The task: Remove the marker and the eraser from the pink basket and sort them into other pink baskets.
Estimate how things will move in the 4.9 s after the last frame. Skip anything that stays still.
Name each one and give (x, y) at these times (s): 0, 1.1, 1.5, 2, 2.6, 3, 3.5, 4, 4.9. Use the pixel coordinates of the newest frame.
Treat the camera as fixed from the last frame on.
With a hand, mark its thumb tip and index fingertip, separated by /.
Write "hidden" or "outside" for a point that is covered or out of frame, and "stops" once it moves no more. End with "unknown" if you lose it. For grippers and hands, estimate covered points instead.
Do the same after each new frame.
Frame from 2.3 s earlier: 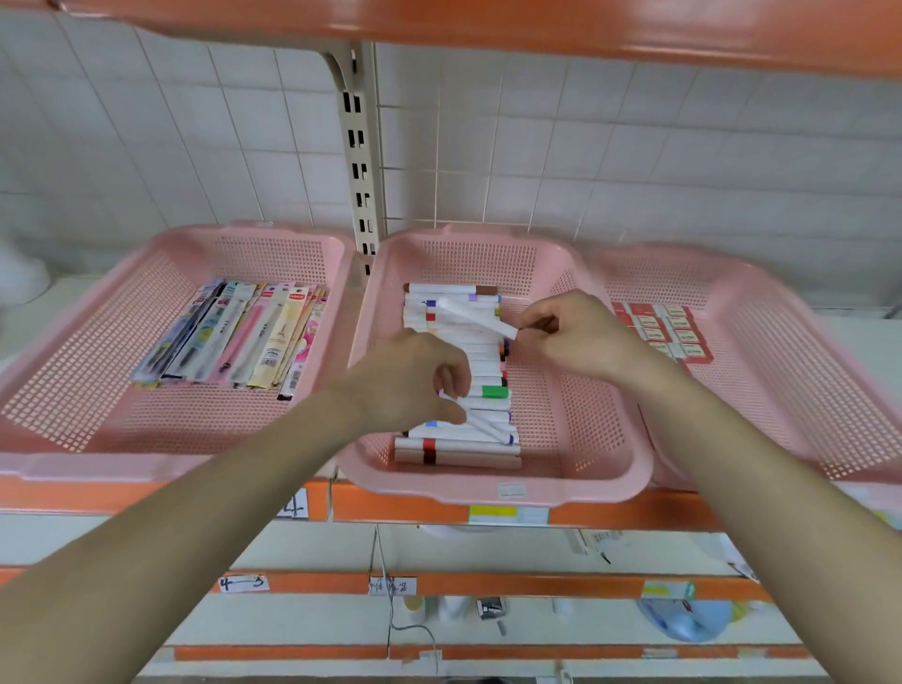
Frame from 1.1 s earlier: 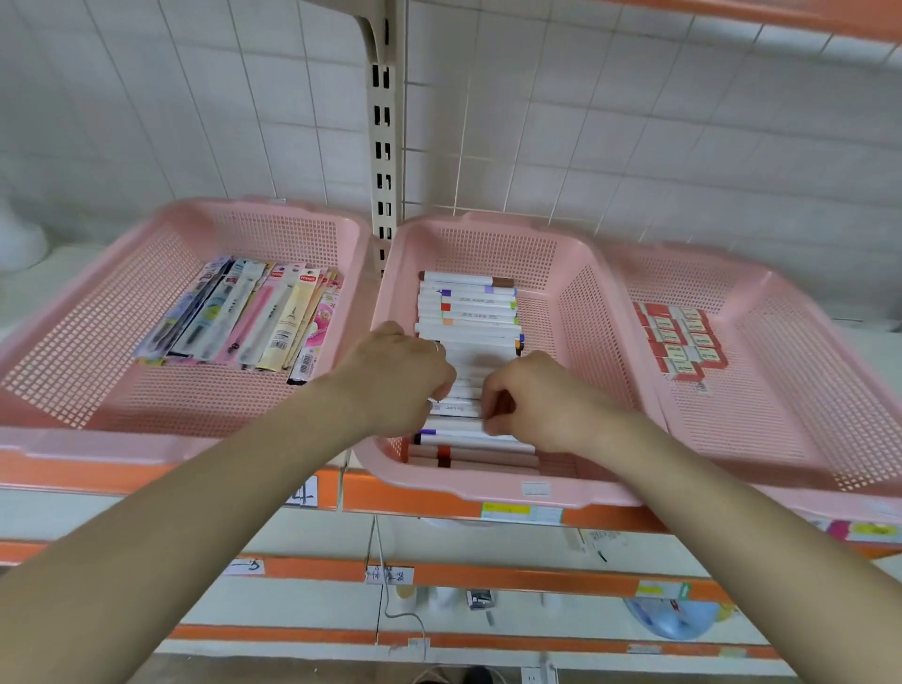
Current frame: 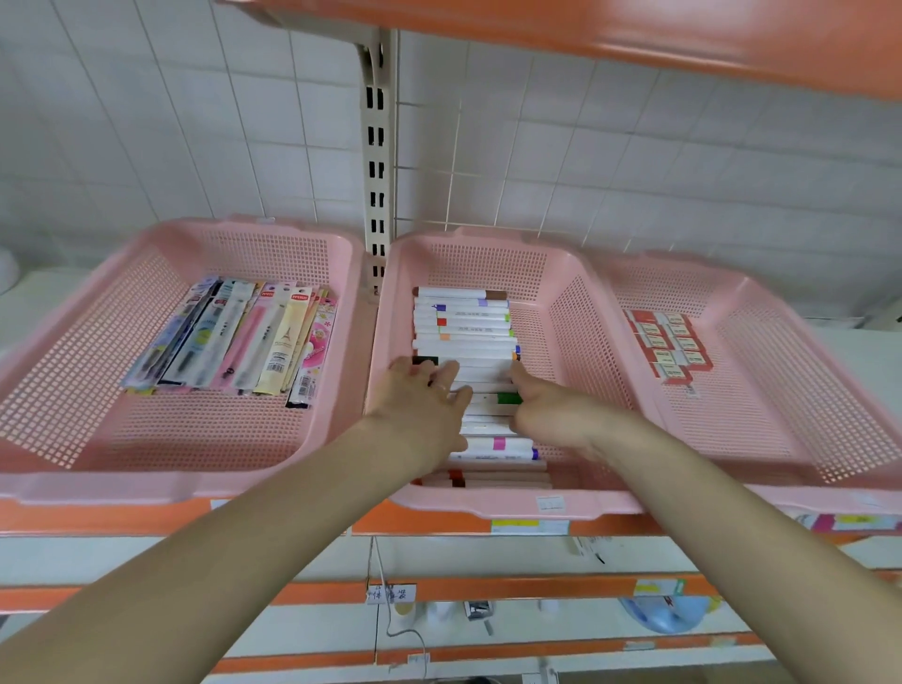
left hand: (462, 431)/(466, 378) outside outside outside outside outside outside outside outside
right hand: (524, 425)/(506, 362) outside outside outside outside outside outside outside outside

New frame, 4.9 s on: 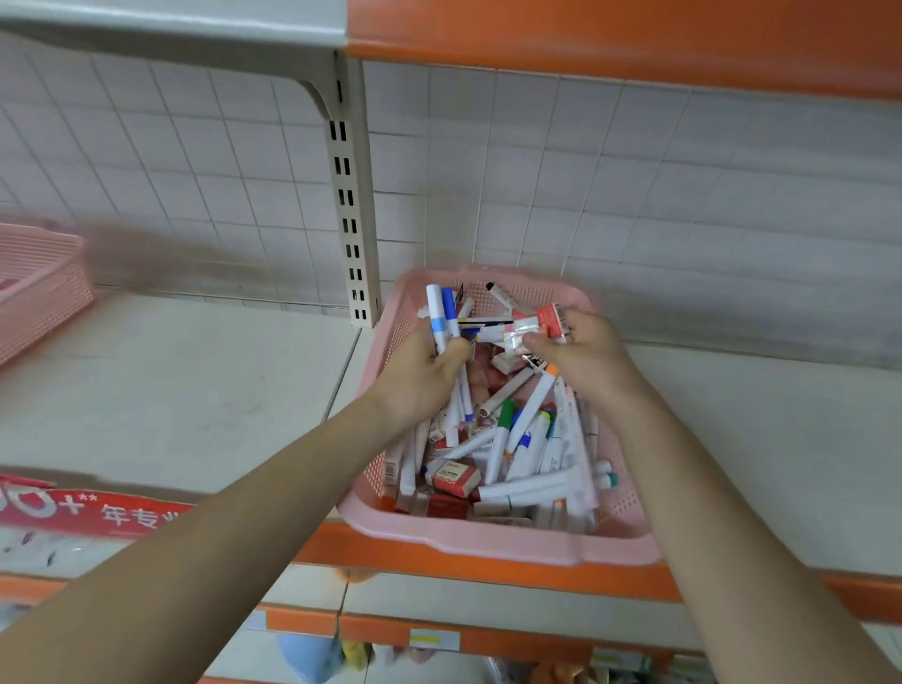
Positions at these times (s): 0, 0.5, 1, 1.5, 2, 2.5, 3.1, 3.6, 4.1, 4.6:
white marker with light blue band: (441, 336) (462, 304) (480, 308) (450, 303) (401, 300) (399, 270) (365, 296) (19, 324) outside outside
white marker with dark blue cap: (457, 353) (472, 304) (489, 297) (461, 299) (411, 300) (408, 276) hidden hidden hidden hidden
white marker with pink band: (452, 388) (463, 354) (471, 352) (453, 348) (414, 335) (411, 310) (369, 330) (32, 362) outside outside
long slim white packet with black top: (571, 430) (573, 409) (575, 407) (556, 390) (525, 386) (515, 367) (416, 309) outside outside outside
red and white eraser: (550, 322) (546, 296) (555, 289) (541, 305) (532, 340) (504, 310) (468, 278) (103, 297) outside outside
red and white eraser: (519, 334) (508, 298) (522, 299) (498, 294) (434, 265) (436, 239) (402, 279) (72, 294) outside outside
left hand: (459, 339)/(451, 359) (515, 298)/(497, 327) (533, 312)/(509, 340) (503, 301)/(489, 300) (443, 272)/(437, 288) (442, 240)/(444, 255) (418, 283)/(420, 295) (81, 304)/(105, 312) outside outside
right hand: (524, 337)/(533, 339) (512, 299)/(508, 289) (533, 290)/(521, 286) (528, 306)/(511, 306) (511, 341)/(515, 359) (479, 317)/(477, 304) (435, 279)/(435, 269) (64, 261)/(112, 304) outside outside

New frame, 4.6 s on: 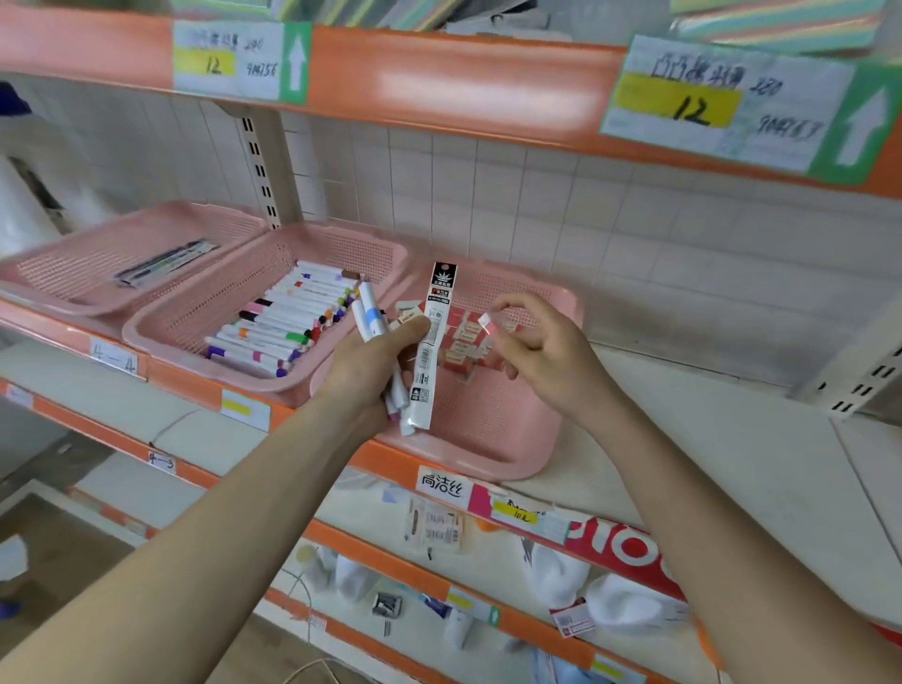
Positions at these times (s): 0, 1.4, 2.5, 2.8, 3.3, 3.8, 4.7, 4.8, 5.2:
white marker with light blue band: (379, 336) (360, 287) (100, 224) (46, 201) (81, 221) (122, 208) (339, 273) stops
white marker with dark blue cap: hidden hidden hidden hidden hidden (133, 208) (264, 254) (279, 259) (342, 281)
white marker with pink band: (375, 357) (357, 303) (113, 255) (57, 227) (86, 242) (125, 230) (331, 296) (333, 298) (327, 301)
long slim white packet with black top: (428, 347) (415, 316) (230, 255) (188, 249) (208, 276) (191, 271) stops
red and white eraser: (489, 323) (464, 338) hidden hidden hidden hidden hidden hidden hidden
red and white eraser: (410, 315) (381, 276) (124, 211) (65, 188) (102, 209) (143, 202) (371, 281) (372, 284) (369, 291)
red and white eraser: hidden hidden hidden hidden hidden (184, 222) (411, 335) (414, 353) (409, 359)
left hand: (430, 326)/(424, 339) (395, 287)/(403, 297) (148, 216)/(155, 232) (93, 193)/(89, 211) (114, 211)/(127, 232) (163, 206)/(159, 225) (375, 276)/(371, 288) (374, 284)/(369, 291) (363, 290)/(368, 300)
right hand: (491, 329)/(489, 317) (458, 329)/(459, 339) (204, 249)/(194, 231) (165, 237)/(157, 218) (193, 261)/(186, 259) (186, 227)/(202, 210) (411, 350)/(413, 337) (414, 363)/(416, 354) (421, 371)/(412, 366)

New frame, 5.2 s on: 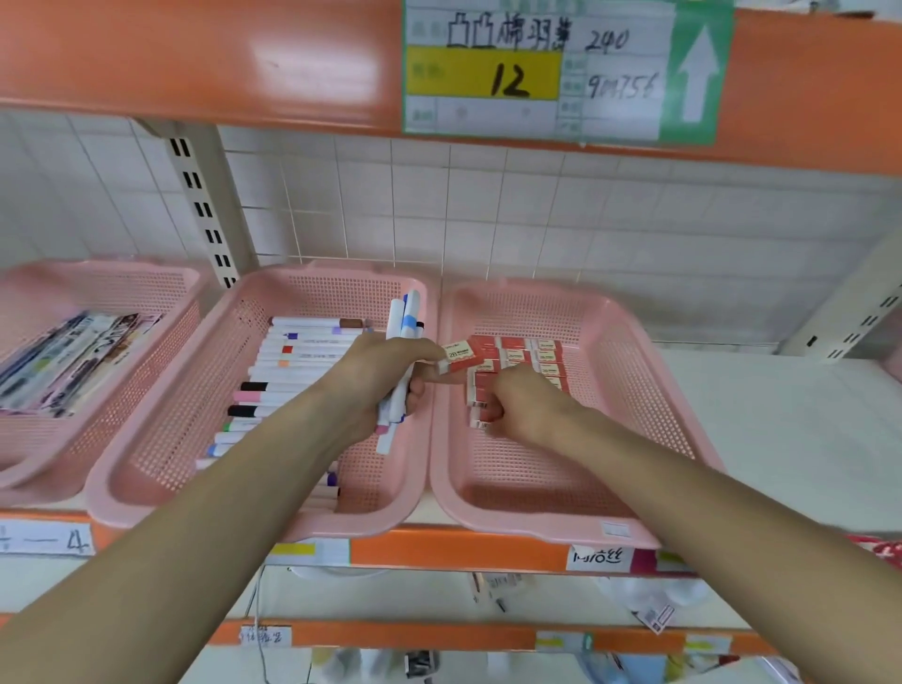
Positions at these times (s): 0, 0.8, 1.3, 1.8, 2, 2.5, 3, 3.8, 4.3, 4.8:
white marker with light blue band: (406, 346) (445, 354) (419, 380) (389, 383) (357, 370) (290, 334) (283, 407) (263, 404) stops
white marker with dark blue cap: (404, 346) (440, 363) (401, 372) (365, 380) (318, 370) (178, 365) (117, 363) (263, 379) (260, 417) (260, 417)
white marker with black tip: hidden hidden (400, 396) (370, 395) (326, 385) hidden hidden hidden (159, 396) (215, 377)
white marker with pink band: (390, 375) (426, 382) (391, 384) (355, 395) (310, 386) (168, 382) (104, 374) (140, 378) (136, 363) (150, 368)
red and white eraser: (459, 354) (518, 367) (526, 418) (520, 421) hidden hidden hidden hidden hidden hidden
left hand: (442, 352)/(440, 362) (482, 351)/(472, 371) (422, 355)/(427, 376) (394, 370)/(407, 382) (365, 354)/(367, 370) (220, 316)/(226, 358) (156, 327)/(149, 349) (163, 326)/(169, 339) (162, 307)/(163, 346) (168, 299)/(197, 364)
right hand: (498, 424)/(496, 424) (512, 384)/(508, 350) (526, 429)/(530, 417) (483, 390)/(481, 380) (396, 356)/(394, 362) (289, 315)/(287, 336) (282, 402)/(280, 404) (281, 384)/(287, 371) (272, 394)/(273, 390) (228, 385)/(211, 370)

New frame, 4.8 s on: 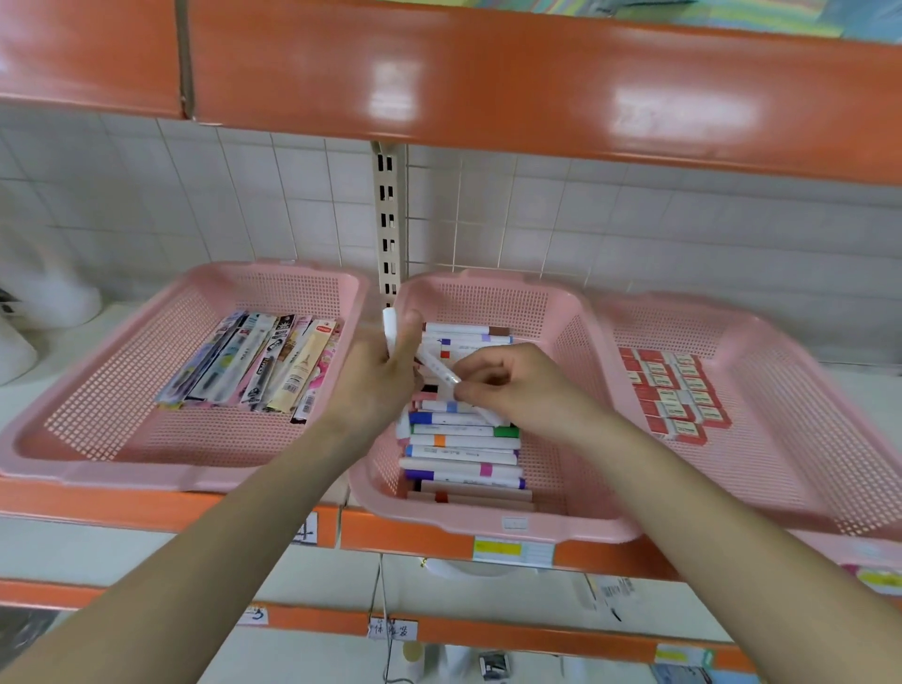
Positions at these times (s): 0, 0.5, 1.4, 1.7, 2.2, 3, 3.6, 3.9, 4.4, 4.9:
white marker with black tip: (462, 384) (508, 443) (482, 433) (479, 436) (479, 436) hidden hidden hidden hidden hidden
white marker with pink band: (396, 372) (471, 411) (465, 421) (480, 413) (480, 413) hidden hidden hidden hidden hidden
left hand: (416, 309)/(422, 370) (486, 416)/(488, 406) (462, 425)/(460, 422) (450, 477)/(456, 452) (441, 480)/(451, 441) (855, 479)/(769, 397) outside outside outside outside
right hand: (452, 391)/(445, 376) (529, 440)/(513, 431) (488, 451)/(497, 430) (537, 484)/(522, 479) (512, 498)/(497, 460) outside/(897, 411) outside outside outside outside

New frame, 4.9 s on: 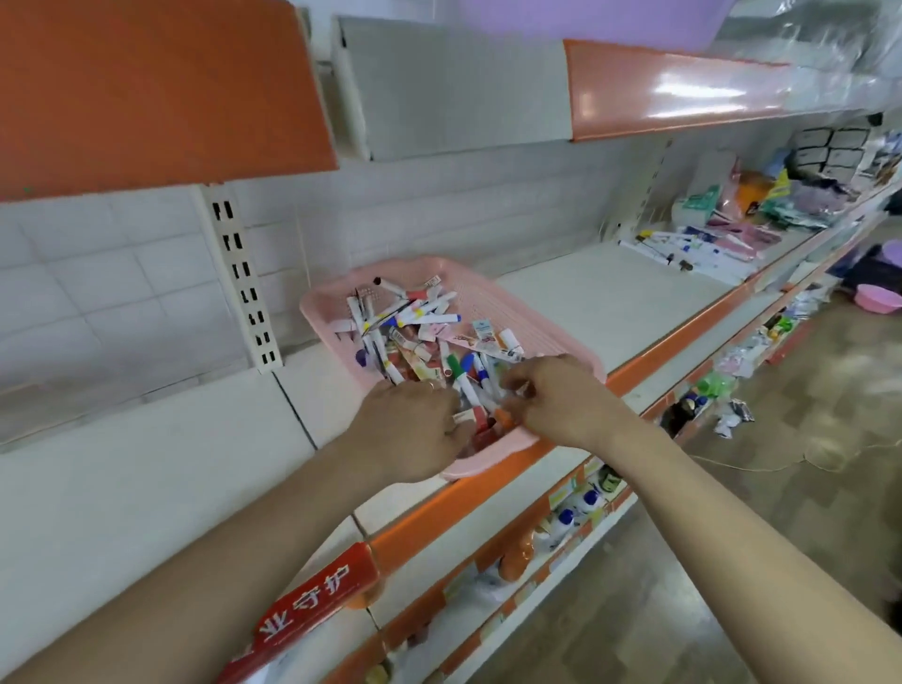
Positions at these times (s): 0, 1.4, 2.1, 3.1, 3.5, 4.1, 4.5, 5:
white marker with green cap: (464, 384) (427, 360) (427, 299) hidden hidden hidden hidden hidden
white marker with orange cap: hidden (502, 401) (482, 355) hidden hidden hidden hidden hidden
bunch of red erasers: (476, 426) (476, 400) (416, 320) hidden hidden hidden hidden hidden
left hand: (473, 421)/(446, 423) (465, 416)/(465, 388) (429, 323)/(434, 324) unknown
right hand: (507, 399)/(501, 386) (480, 392)/(467, 389) (444, 341)/(440, 315) outside unknown

